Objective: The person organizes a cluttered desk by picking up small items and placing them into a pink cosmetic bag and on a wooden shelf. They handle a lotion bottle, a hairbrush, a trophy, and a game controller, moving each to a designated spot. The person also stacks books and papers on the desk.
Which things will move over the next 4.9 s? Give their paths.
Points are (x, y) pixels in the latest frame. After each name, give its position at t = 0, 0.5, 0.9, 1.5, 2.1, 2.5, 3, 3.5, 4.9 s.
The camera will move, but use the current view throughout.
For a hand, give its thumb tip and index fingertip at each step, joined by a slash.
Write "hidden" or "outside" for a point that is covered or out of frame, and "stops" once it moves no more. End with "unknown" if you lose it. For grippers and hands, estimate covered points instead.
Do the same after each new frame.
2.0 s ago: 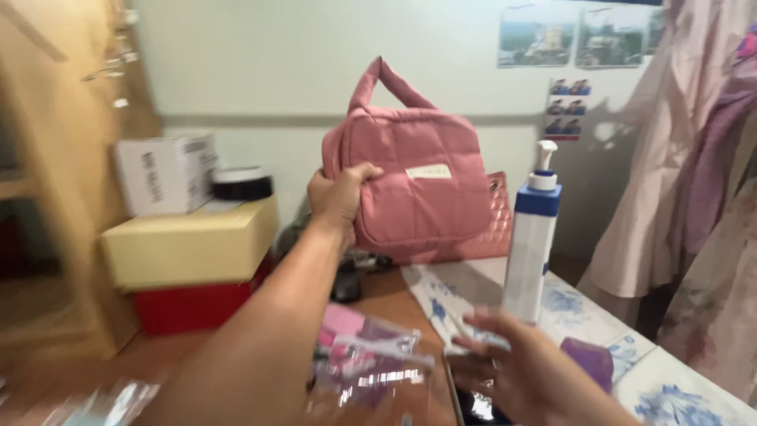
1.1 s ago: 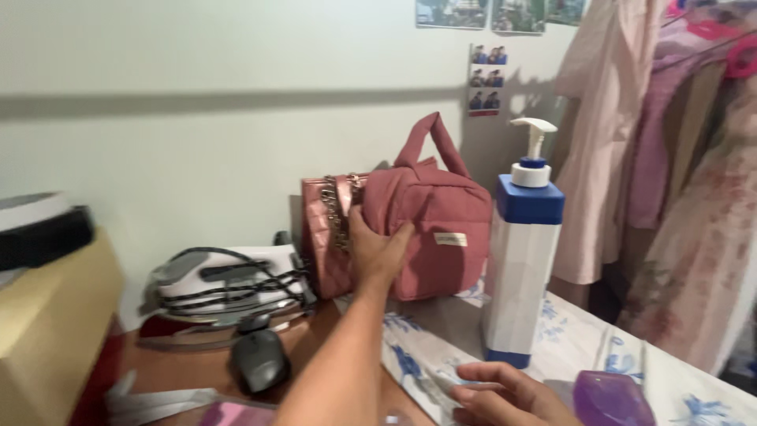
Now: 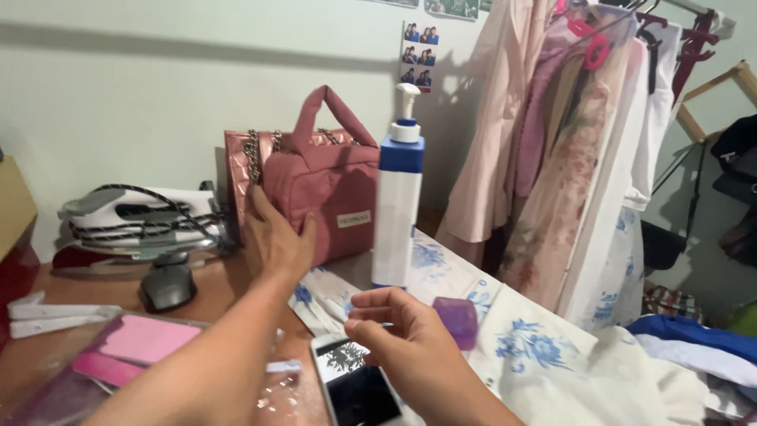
pink quilted cosmetic bag: (329, 204) (328, 188) (328, 188) (328, 188) (328, 188) (328, 188) (328, 188) (328, 188) hidden
white and blue lotion pump bottle: (396, 215) (396, 215) (390, 211) (394, 180) hidden hidden hidden hidden hidden
left hand: (313, 215)/(250, 183) (371, 176)/(323, 163) (422, 198)/(371, 176) (433, 162)/(351, 135) unknown
right hand: (350, 325)/(349, 308) (451, 390)/(445, 353) (453, 412)/(447, 368) (525, 332)/(518, 269) unknown

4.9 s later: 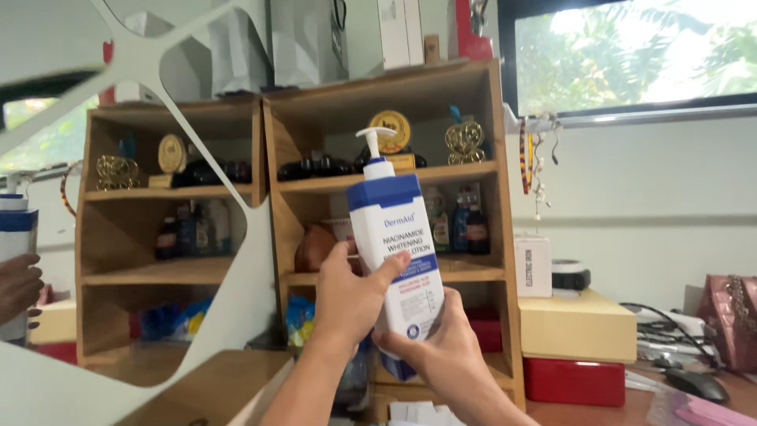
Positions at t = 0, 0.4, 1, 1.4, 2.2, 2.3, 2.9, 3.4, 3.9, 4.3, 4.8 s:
white and blue lotion pump bottle: (399, 270) (371, 187) (343, 125) (319, 92) (307, 80) (315, 77) (336, 51) (335, 40) (331, 10) (339, 18) (351, 29)
left hand: (404, 258)/(376, 248) (374, 177)/(351, 173) (342, 99)/(328, 111) (316, 64)/(310, 77) (341, 76)/(281, 57) (357, 93)/(282, 58) (368, 70)/(295, 46) (365, 59)/(314, 42) (357, 21)/(313, 14) (364, 24)/(333, 18) (374, 39)/(338, 14)
right hand: (380, 331)/(420, 295) (347, 256)/(400, 223) (339, 150)/(370, 143) (324, 143)/(363, 120) (329, 126)/(329, 120) (339, 127)/(338, 118) (382, 110)/(398, 107) (381, 87)/(386, 84) (395, 90)/(403, 78) (410, 84)/(416, 74) (409, 92)/(417, 81)

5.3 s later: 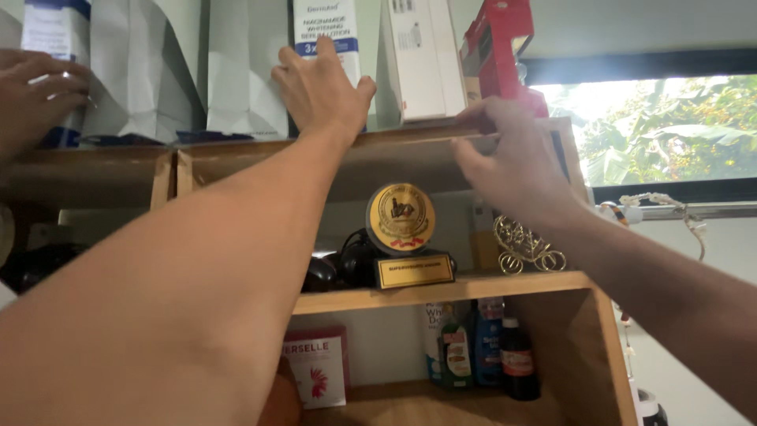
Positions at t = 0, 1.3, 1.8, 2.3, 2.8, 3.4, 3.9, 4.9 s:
white and blue lotion pump bottle: (328, 50) (320, 63) (314, 54) (307, 55) (322, 70) hidden hidden hidden
left hand: (365, 82)/(321, 46) (358, 113)/(314, 77) (350, 108)/(297, 67) (349, 119)/(299, 81) (397, 105)/(359, 107) outside outside outside
right hand: (458, 139)/(464, 120) (518, 102)/(504, 107) (565, 163)/(544, 158) (547, 221)/(535, 204) (576, 355)/(554, 308) outside outside outside

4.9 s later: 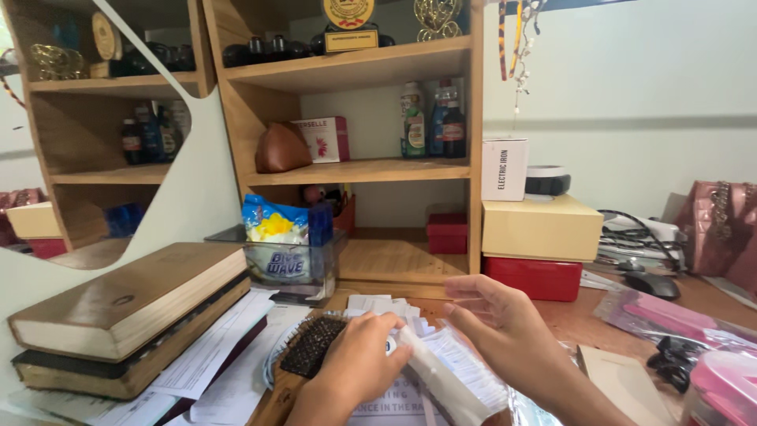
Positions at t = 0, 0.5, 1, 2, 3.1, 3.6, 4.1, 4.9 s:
small white jar: (390, 343) (371, 332) (336, 224) (424, 140) (438, 158) hidden hidden (462, 158)
left hand: (408, 351)/(400, 332) (384, 354)/(368, 308) (359, 236)/(336, 218) (429, 144)/(419, 137) (446, 157)/(433, 140) (431, 146)/(422, 139) (445, 150)/(436, 155) (726, 423)/(708, 410)
right hand: (449, 309)/(446, 293) (435, 308)/(431, 286) (414, 222)/(412, 212) (429, 177)/(439, 171) (438, 214)/(445, 201) (459, 208)/(466, 198) (566, 264)/(574, 254) (731, 419)/(747, 373)

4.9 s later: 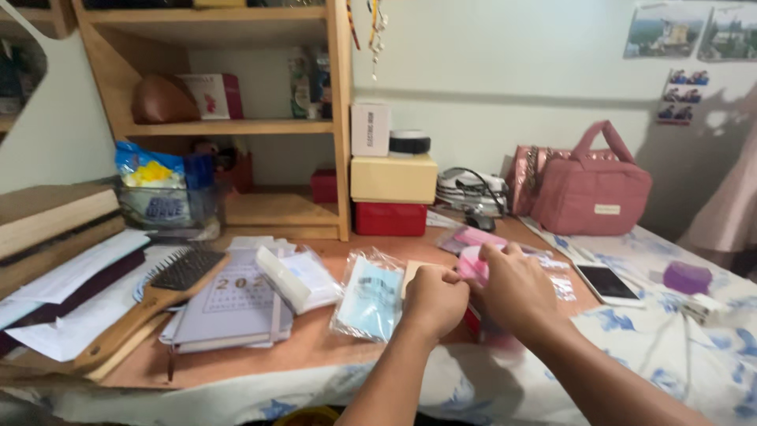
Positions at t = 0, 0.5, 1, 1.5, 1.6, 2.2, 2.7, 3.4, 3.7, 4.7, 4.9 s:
small tan notepad: (416, 272) (416, 272) (416, 272) (416, 272) (416, 272) (427, 276) (427, 255) (379, 224) (393, 188) (410, 152) (409, 155)
left hand: (461, 283)/(459, 280) (462, 293)/(471, 293) (469, 309)/(477, 313) (435, 314)/(431, 310) (422, 300)/(416, 290) (425, 297)/(403, 286) (396, 257)/(397, 268) (364, 238)/(368, 241) (383, 193)/(374, 196) (395, 154)/(396, 156) (393, 155)/(396, 158)
right hand: (467, 282)/(483, 255) (469, 293)/(491, 262) (468, 299)/(489, 265) (474, 301)/(490, 262) (474, 301)/(490, 262) (470, 302)/(486, 264) (468, 301)/(485, 264) (469, 299)/(485, 262) (467, 304)/(483, 267) (433, 265)/(446, 254) (433, 268)/(448, 249)

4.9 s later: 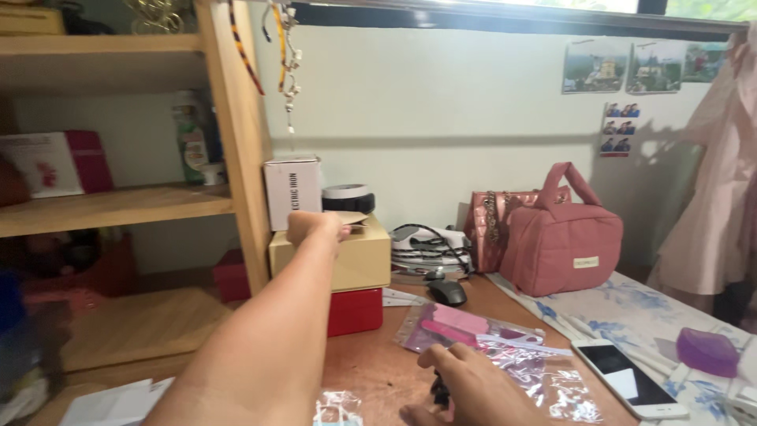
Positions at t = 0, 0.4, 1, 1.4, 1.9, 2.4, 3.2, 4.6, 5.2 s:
small tan notepad: (348, 219) (346, 218) (333, 211) stops
left hand: (327, 221)/(331, 224) (332, 221)/(321, 219) (405, 371)/(393, 379) outside outside outside outside outside outside
right hand: (411, 413)/(426, 366) (416, 412)/(430, 364) (426, 404)/(422, 384) outside outside outside (264, 412)/outside outside outside

